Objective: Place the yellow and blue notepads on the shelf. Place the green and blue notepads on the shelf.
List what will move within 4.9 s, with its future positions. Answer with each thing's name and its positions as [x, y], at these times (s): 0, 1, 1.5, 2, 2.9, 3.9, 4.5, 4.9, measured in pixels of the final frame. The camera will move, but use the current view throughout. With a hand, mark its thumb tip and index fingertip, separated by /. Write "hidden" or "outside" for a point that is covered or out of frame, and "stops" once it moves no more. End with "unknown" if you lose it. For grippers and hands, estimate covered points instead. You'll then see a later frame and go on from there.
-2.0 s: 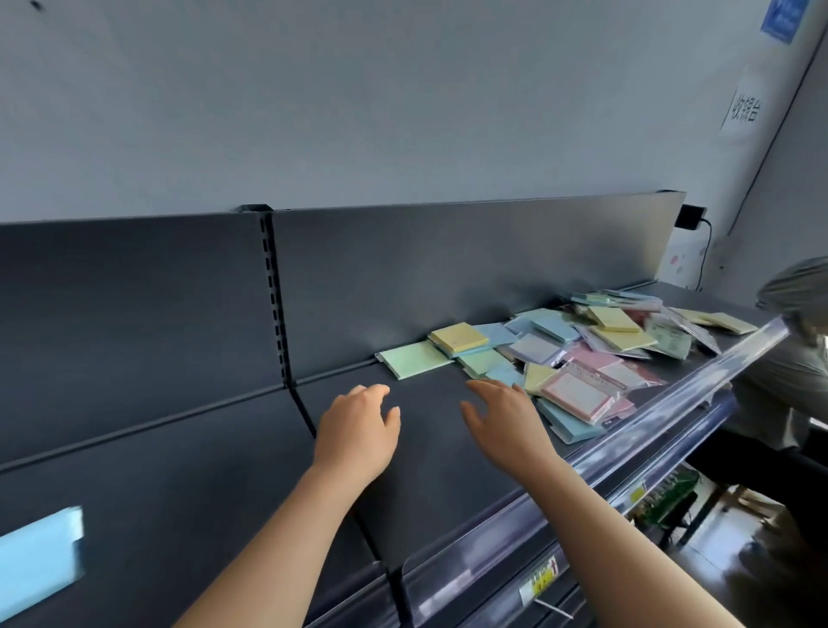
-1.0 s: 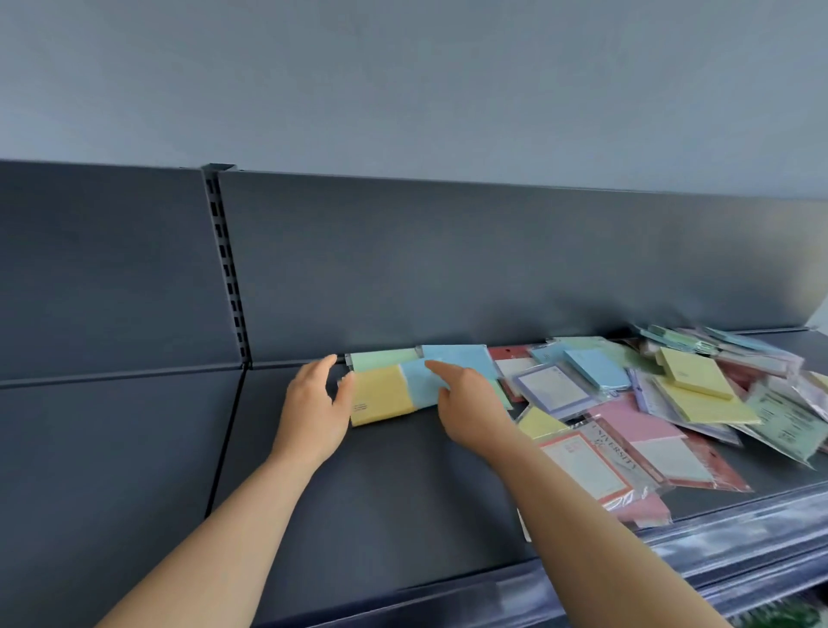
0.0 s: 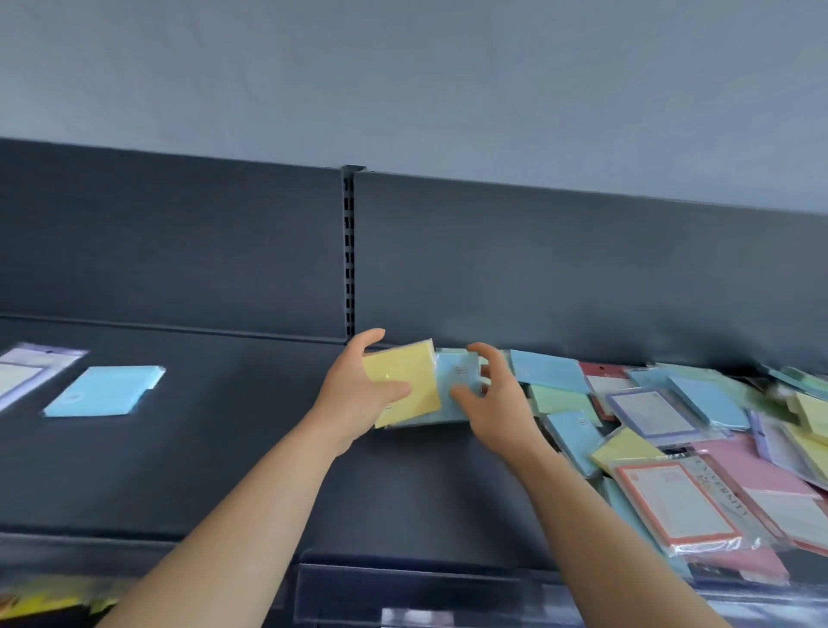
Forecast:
yellow square notepad: [402, 382] outside outside outside outside stops
large blue notepad: [448, 387] [92, 384] [98, 390] stops
left hand: [406, 385]/[384, 327] outside outside outside outside [263, 407]/[285, 376] [439, 386]/[439, 373] [448, 377]/[442, 384]
right hand: [459, 386]/[464, 346] [118, 377]/[151, 337] [113, 375]/[150, 339] outside outside [344, 445]/[379, 418] [505, 403]/[518, 393] [512, 391]/[510, 374]

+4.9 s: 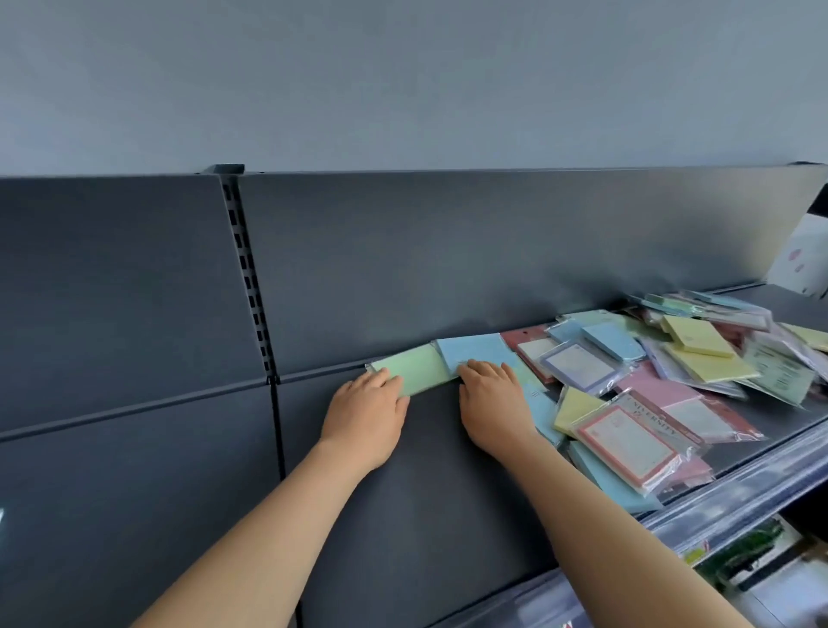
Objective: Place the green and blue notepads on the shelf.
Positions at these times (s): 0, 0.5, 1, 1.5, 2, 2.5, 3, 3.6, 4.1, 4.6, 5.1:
large green notepad: [414, 369] [382, 385] [362, 408] [298, 409] [20, 474] outside outside outside outside outside outside
large blue notepad: [476, 352] [443, 366] [412, 383] [381, 388] [179, 455] outside outside outside stops
left hand: [403, 388]/[396, 396] [384, 397]/[346, 379] [374, 428]/[341, 405] [284, 447]/[277, 414] outside outside outside outside unknown
right hand: [467, 384]/[458, 365] [443, 383]/[453, 367] [422, 388]/[430, 357] [410, 381]/[390, 364] [208, 437]/[191, 405] outside outside outside outside outside outside

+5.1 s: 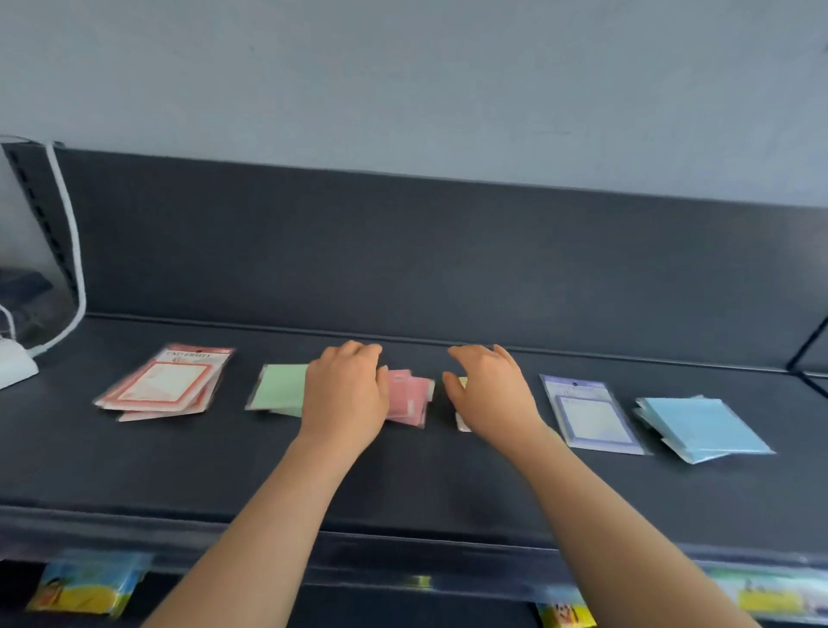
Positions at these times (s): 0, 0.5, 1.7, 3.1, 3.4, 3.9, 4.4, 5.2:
small green square notepad: outside outside outside outside outside outside [826, 426] [606, 405]
small narrow blue notepad: outside outside outside outside outside outside outside [765, 414]
left hand: [380, 360]/[375, 343] [632, 394]/[616, 375] outside outside outside outside outside [658, 409]/[648, 403]
right hand: [452, 368]/[453, 355] [704, 417]/[693, 404] outside outside outside outside outside [800, 418]/[791, 368]

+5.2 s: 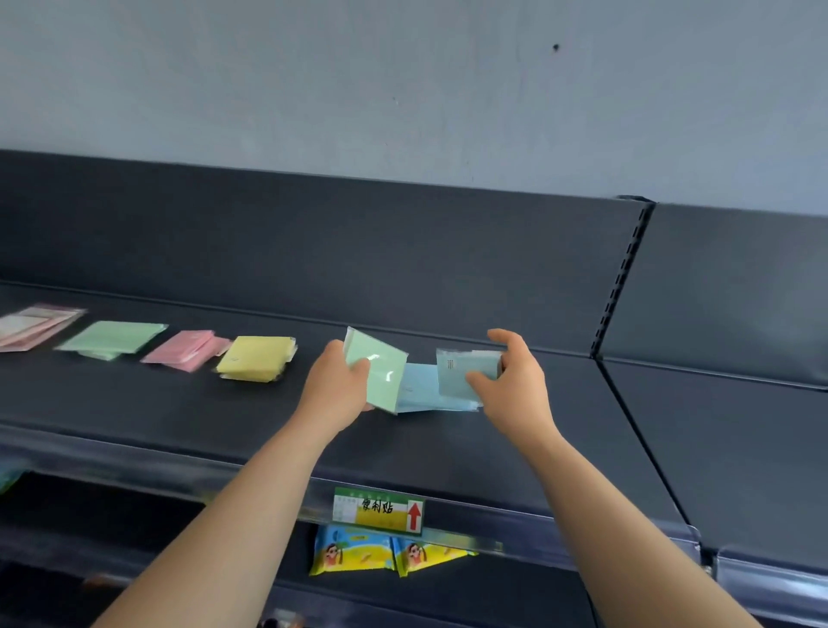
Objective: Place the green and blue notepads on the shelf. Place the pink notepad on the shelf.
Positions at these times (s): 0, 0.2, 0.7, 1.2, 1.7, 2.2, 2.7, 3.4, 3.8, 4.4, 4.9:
small green square notepad: [375, 369] [356, 362] [298, 354] [294, 366] [219, 343] [111, 324] [108, 335] [121, 334] stops
small narrow blue notepad: [467, 373] [445, 363] [407, 348] [414, 379] [418, 385] stops
left hand: [356, 360]/[358, 357] [337, 352]/[338, 352] [278, 351]/[283, 348] [280, 353]/[286, 354] [195, 337]/[210, 338] [87, 324]/[96, 313] [94, 327]/[100, 316] [213, 319]/[229, 311] [389, 369]/[396, 363] [648, 418]/[635, 411] [812, 434]/[783, 426]
right hand: [479, 374]/[488, 333] [454, 362]/[454, 341] [415, 342]/[422, 317] [431, 371]/[446, 356] [249, 342]/[258, 326] [143, 322]/[158, 302] [136, 334]/[135, 335] [268, 334]/[280, 337] [452, 397]/[468, 391] [729, 456]/[735, 454] outside

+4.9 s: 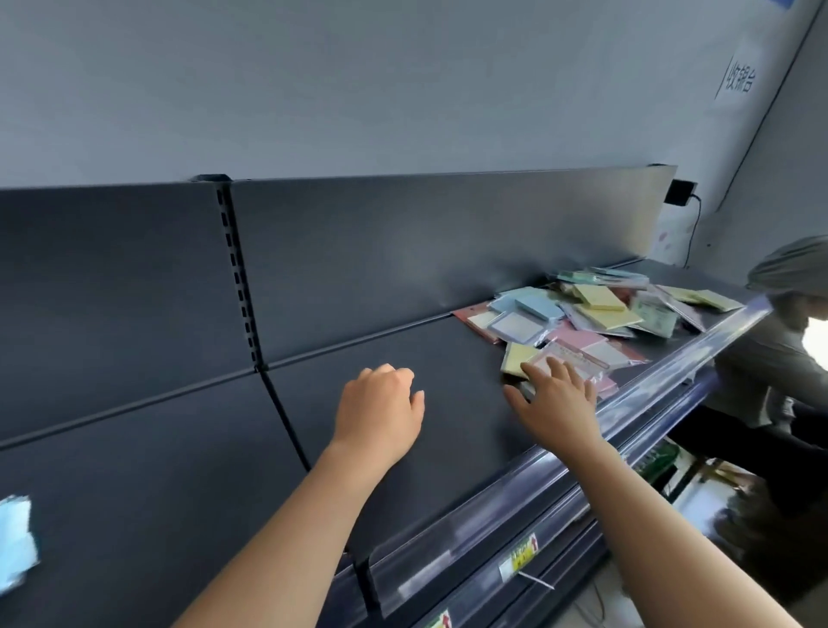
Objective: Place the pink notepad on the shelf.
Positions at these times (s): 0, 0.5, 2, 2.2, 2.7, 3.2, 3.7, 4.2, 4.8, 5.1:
red-bordered white notepad pack: [569, 363] [489, 348] [428, 355] [432, 354] [354, 372] outside outside outside hidden hidden
pink square notepad: [604, 386] [604, 386] [571, 365] [575, 354] [503, 370] [178, 525] outside outside hidden hidden
left hand: [418, 381]/[406, 379] [440, 370]/[424, 367] [415, 380]/[396, 369] [414, 380]/[400, 367] [329, 401]/[313, 385] outside outside outside unknown
right hand: [507, 385]/[523, 365] [483, 366]/[465, 353] [510, 381]/[514, 345] [517, 363]/[511, 322] [444, 358]/[436, 331] [209, 444]/[196, 433] outside outside outside unknown

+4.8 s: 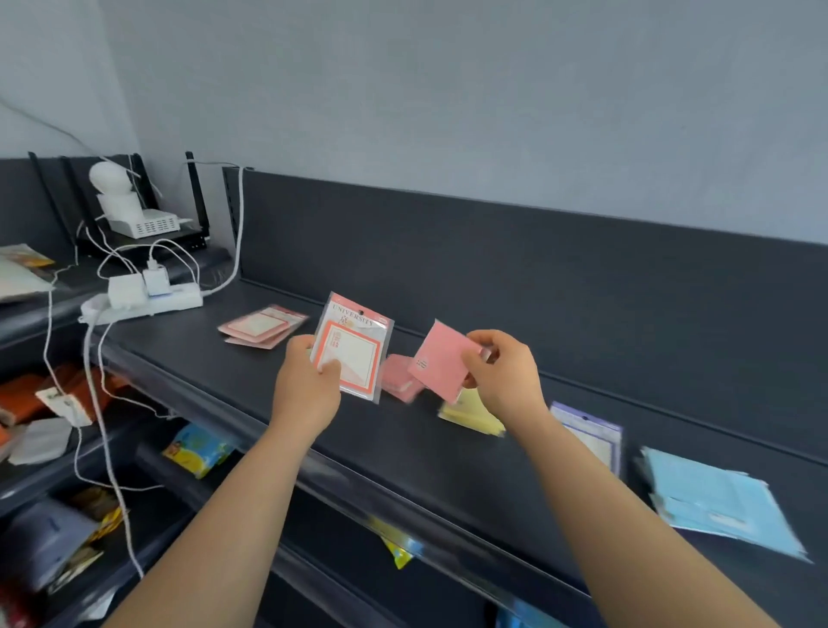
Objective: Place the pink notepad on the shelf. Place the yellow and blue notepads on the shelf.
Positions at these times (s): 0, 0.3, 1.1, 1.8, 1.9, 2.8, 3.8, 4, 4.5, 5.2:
red-bordered white notepad pack: [351, 347] [322, 331] [266, 312] [250, 311] [234, 313] hidden hidden hidden hidden hidden
pink square notepad: [445, 360] [402, 358] [391, 368] stops
left hand: [328, 358]/[324, 339] [306, 335]/[308, 320] [248, 315]/[252, 320] [268, 314]/[268, 314] [294, 315]/[299, 317] [722, 508]/[715, 489] outside outside outside outside
right hand: [476, 351]/[469, 339] [426, 345]/[427, 334] [388, 356]/[406, 347] [392, 349]/[410, 340] [398, 353]/[410, 356] outside outside outside outside outside

